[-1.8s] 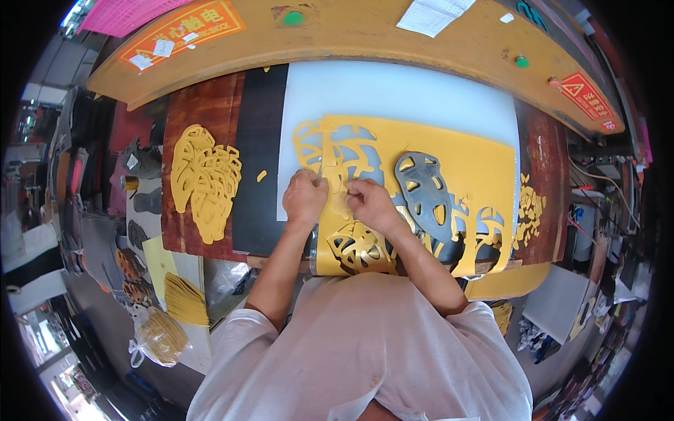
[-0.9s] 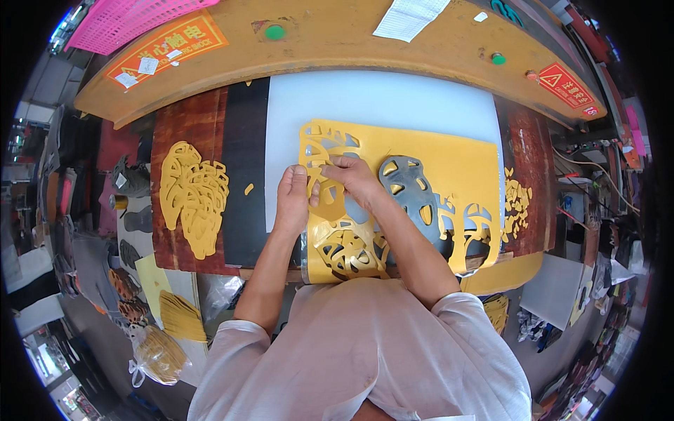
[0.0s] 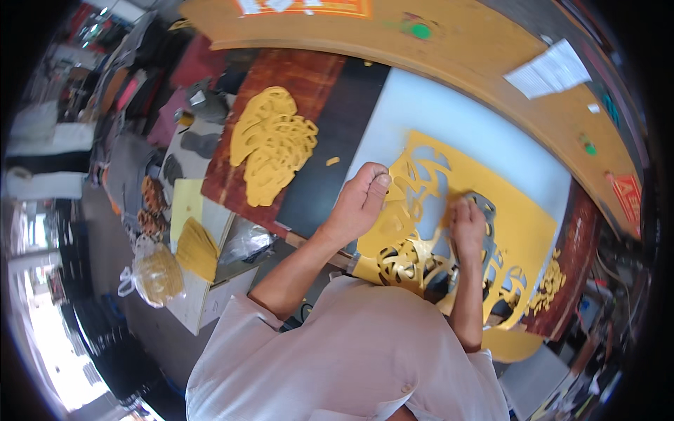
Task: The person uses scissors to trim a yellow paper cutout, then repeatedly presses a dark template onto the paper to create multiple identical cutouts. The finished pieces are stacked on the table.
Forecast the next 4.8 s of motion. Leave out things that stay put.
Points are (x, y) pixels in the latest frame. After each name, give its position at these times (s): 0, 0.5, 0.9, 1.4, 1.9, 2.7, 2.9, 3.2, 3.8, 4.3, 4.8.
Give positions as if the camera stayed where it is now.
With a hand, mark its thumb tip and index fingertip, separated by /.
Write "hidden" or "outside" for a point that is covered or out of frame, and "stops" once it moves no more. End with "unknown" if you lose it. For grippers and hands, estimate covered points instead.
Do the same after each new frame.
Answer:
dark metal cutting die: (479, 219) (471, 224) (468, 219) (508, 316) (514, 307) (532, 225) (516, 217) (519, 227) (515, 225) (517, 241) (533, 212)
large yellow perforated sheet: (455, 226) (455, 226) (455, 226) (455, 226) (437, 221) (441, 231) (438, 227) (441, 226) (444, 219) (444, 227) (464, 197)
yellow lattice cutout piece: (396, 200) (268, 142) hidden hidden hidden hidden hidden hidden hidden hidden hidden
sliding press table with white cutting board: (427, 184) (427, 184) (427, 184) (427, 184) (427, 184) (427, 184) (427, 184) (427, 184) (427, 184) (427, 184) (449, 161)
left hand: (383, 175)/(383, 176) (255, 147)/(246, 133) (424, 209)/(431, 194) (466, 287)/(467, 280) (433, 216)/(446, 194) (481, 230)/(484, 192) (481, 228)/(483, 191) (475, 223)/(479, 189) (478, 223)/(480, 189) (480, 229)/(485, 201) (443, 259)/(443, 254)
right hand: (458, 201)/(449, 209) (469, 227)/(476, 216) (455, 235)/(475, 214) (523, 311)/(530, 301) (522, 302)/(533, 293) (522, 246)/(532, 224) (509, 239)/(518, 217) (540, 238)/(544, 227) (512, 268)/(528, 251) (512, 281)/(528, 264) (533, 251)/(549, 237)

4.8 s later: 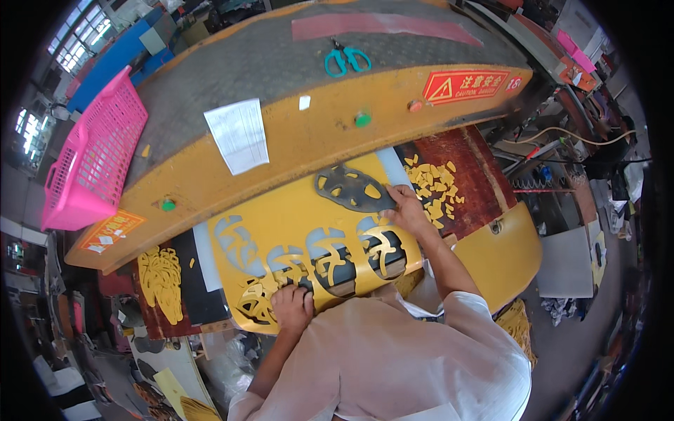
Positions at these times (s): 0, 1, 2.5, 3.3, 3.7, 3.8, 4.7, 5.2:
dark metal cutting die: (354, 189) (382, 222) (379, 232) hidden hidden hidden (375, 292) (491, 293)
large yellow perforated sheet: (307, 234) (319, 266) (330, 290) (306, 249) (316, 287) (318, 287) (338, 338) (346, 361)
sliding press table with white cutting board: (300, 216) (317, 250) (323, 257) (294, 241) (296, 260) (305, 262) (331, 306) (331, 306)
left hand: (307, 292)/(303, 289) (306, 285)/(300, 289) (331, 337)/(326, 342) (292, 257)/(288, 260) (302, 279)/(297, 283) (301, 282)/(297, 287) (362, 322)/(362, 323) (375, 346)/(373, 347)
right hand: (386, 213)/(390, 189) (393, 235)/(397, 214) (449, 270)/(451, 258) (377, 207)/(387, 174) (407, 230)/(408, 225) (406, 232)/(408, 225) (379, 316)/(375, 280) (504, 271)/(486, 263)

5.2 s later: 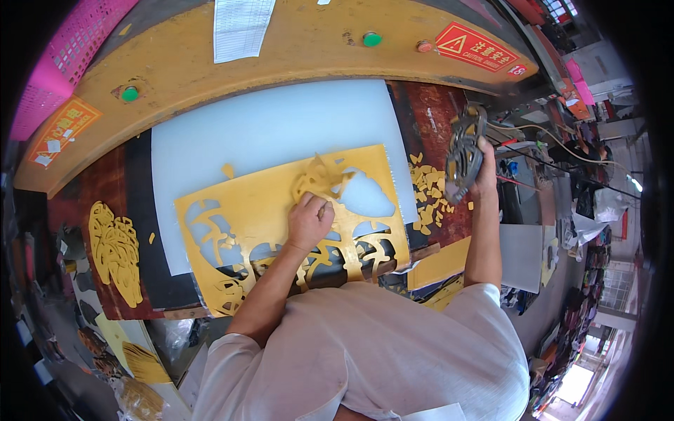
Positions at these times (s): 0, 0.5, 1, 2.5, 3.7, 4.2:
dark metal cutting die: (464, 154) (439, 201) (250, 206) (260, 204) hidden hidden
large yellow perforated sheet: (290, 223) (289, 224) (287, 232) (286, 231) (297, 239) (296, 249)
sliding press table with white cutting board: (279, 184) (279, 184) (279, 184) (274, 189) (287, 213) (286, 232)
left hand: (326, 204)/(324, 205) (254, 245)/(253, 238) (237, 240)/(223, 223) (262, 282)/(256, 271) (249, 263)/(243, 260) (248, 269)/(242, 263)
right hand: (478, 139)/(458, 135) (440, 191)/(443, 173) (282, 223)/(254, 196) (315, 220)/(305, 187) (384, 248)/(396, 223) (384, 242)/(388, 235)

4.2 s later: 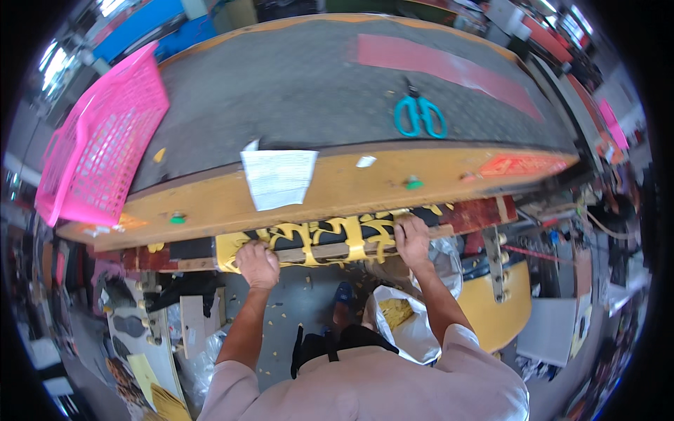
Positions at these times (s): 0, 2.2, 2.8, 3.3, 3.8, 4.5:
dark metal cutting die: hidden (308, 265) (459, 291) (451, 284) stops
large yellow perforated sheet: (316, 239) (302, 311) (306, 308) (314, 310) (309, 313) (297, 322)
sliding press table with white cutting board: (311, 234) (303, 284) stops
left hand: (269, 252)/(265, 244) (255, 271)/(256, 259) (260, 276)/(259, 261) (270, 285)/(264, 264) (270, 283)/(265, 264) (274, 282)/(280, 288)
right hand: (397, 227)/(400, 220) (308, 298)/(304, 246) (447, 277)/(464, 256) (387, 294)/(401, 282) (428, 278)/(428, 286) (275, 311)/(290, 298)

